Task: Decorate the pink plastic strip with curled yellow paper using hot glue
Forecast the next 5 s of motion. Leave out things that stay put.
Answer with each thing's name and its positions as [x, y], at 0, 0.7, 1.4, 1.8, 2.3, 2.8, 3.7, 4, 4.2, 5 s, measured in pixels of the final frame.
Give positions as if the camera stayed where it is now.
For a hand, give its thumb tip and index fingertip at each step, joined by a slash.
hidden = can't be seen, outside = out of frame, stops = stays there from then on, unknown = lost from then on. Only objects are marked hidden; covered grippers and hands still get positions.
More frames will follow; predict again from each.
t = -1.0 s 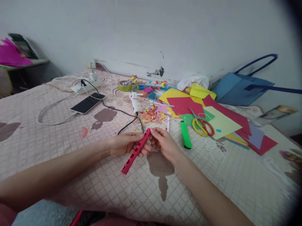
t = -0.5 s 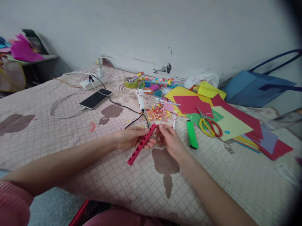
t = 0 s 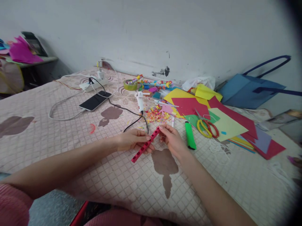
pink perforated strip: [146, 144] [145, 146] [148, 141] [152, 138] [156, 134] [156, 135] [154, 136] [153, 138] [151, 139] [143, 150]
left hand: [152, 138]/[152, 142] [154, 141]/[151, 144] [153, 146]/[151, 150] [153, 145]/[152, 149] [151, 147]/[151, 149] [151, 143]/[151, 146] [152, 143]/[152, 148] [152, 144]/[152, 149] [153, 141]/[152, 147] [152, 140]/[152, 145]
right hand: [160, 127]/[160, 129] [158, 129]/[158, 130] [162, 126]/[162, 126] [165, 124]/[165, 125] [169, 122]/[169, 123] [169, 122]/[169, 123] [168, 123]/[168, 123] [167, 124]/[166, 125] [164, 125]/[164, 125] [155, 130]/[155, 132]

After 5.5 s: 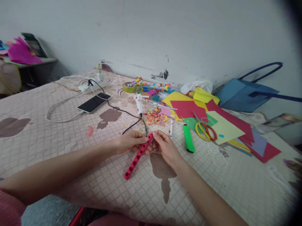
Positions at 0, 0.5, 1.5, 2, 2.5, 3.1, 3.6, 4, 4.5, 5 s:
pink perforated strip: [139, 156] [138, 154] [139, 148] [136, 145] [137, 143] [122, 127] [114, 123] stops
left hand: [151, 139]/[152, 145] [152, 137]/[151, 143] [146, 133]/[153, 133] [144, 129]/[152, 129] [144, 128]/[151, 127] [127, 112]/[129, 115] [122, 112]/[118, 115] [117, 111]/[114, 114] [98, 118]/[97, 112] [108, 121]/[108, 109]
right hand: [154, 134]/[151, 138] [155, 132]/[150, 137] [151, 145]/[145, 134] [176, 121]/[174, 127] [146, 152]/[144, 131] [174, 122]/[170, 128] [165, 127]/[163, 132] [161, 129]/[159, 132] [160, 131]/[161, 134] [157, 133]/[156, 130]

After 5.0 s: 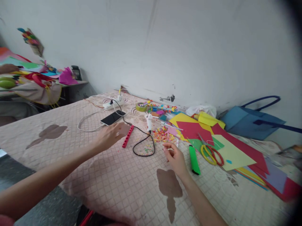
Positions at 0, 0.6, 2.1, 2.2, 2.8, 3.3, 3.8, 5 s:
pink perforated strip: [128, 136] [128, 136] [133, 122] stops
left hand: [125, 134]/[126, 124] [130, 138]/[131, 128] [134, 119]/[132, 121] [140, 124]/[134, 127] [157, 156]/[151, 158] [139, 125]/[140, 125] [144, 135]/[145, 135] [149, 149]/[151, 149]
right hand: [165, 149]/[164, 147] [164, 150]/[162, 148] [167, 149]/[167, 154] [165, 150]/[166, 155] [162, 155]/[155, 163] [167, 152]/[163, 158] [170, 156]/[170, 161] [170, 152]/[170, 156]

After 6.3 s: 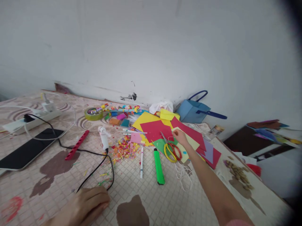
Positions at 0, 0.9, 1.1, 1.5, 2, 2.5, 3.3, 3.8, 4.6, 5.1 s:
yellow paper sheet: [148, 119] [148, 119] [150, 119] [160, 122] [158, 115] [167, 125] [142, 167] [144, 184] [167, 153] [167, 153]
yellow paper sheet: hidden hidden hidden hidden hidden [157, 121] [157, 121] [157, 121] [157, 121] [146, 114]
left hand: [105, 202]/[112, 204] [105, 201]/[107, 208] [105, 202]/[107, 207] [105, 203]/[107, 209] [105, 204]/[107, 209] [105, 203]/[108, 209] [106, 203]/[108, 209] [107, 201]/[109, 206] [106, 199]/[111, 201] unknown
right hand: [173, 134]/[173, 134] [135, 121]/[135, 118] [135, 122]/[136, 119] [143, 112]/[144, 112] [164, 105]/[165, 104] [172, 112]/[170, 105] [145, 206]/[135, 197] [154, 156]/[152, 147] [162, 120]/[162, 120] [149, 114]/[149, 112]

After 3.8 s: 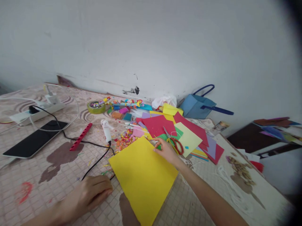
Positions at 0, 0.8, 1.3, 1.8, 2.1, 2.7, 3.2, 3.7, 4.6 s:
yellow paper sheet: [145, 176] [169, 148] [169, 148] [169, 148] [169, 148] [169, 148] [169, 148] [169, 148] [171, 140]
yellow paper sheet: [164, 116] [164, 116] [149, 107] [155, 86] [159, 95] hidden hidden hidden outside
right hand: [155, 149]/[154, 141] [165, 115]/[165, 115] [151, 108]/[151, 106] [176, 83]/[175, 84] [182, 90]/[184, 92] [176, 141]/[178, 143] [168, 151]/[168, 149] [162, 169]/[159, 159] [165, 160]/[166, 155]

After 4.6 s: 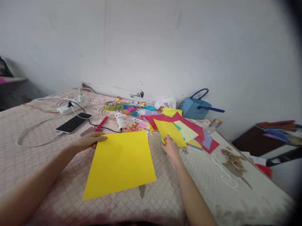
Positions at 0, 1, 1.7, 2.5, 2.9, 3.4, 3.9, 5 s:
yellow paper sheet: [121, 162] [117, 171] [117, 170] [119, 169] [118, 169] [124, 176] [125, 169] [121, 169]
right hand: [164, 144]/[164, 140] [148, 185]/[146, 169] [146, 195]/[143, 186] [146, 193]/[144, 177] [142, 198]/[139, 185] [140, 202]/[132, 206] [141, 205]/[135, 207] [152, 180]/[150, 180]

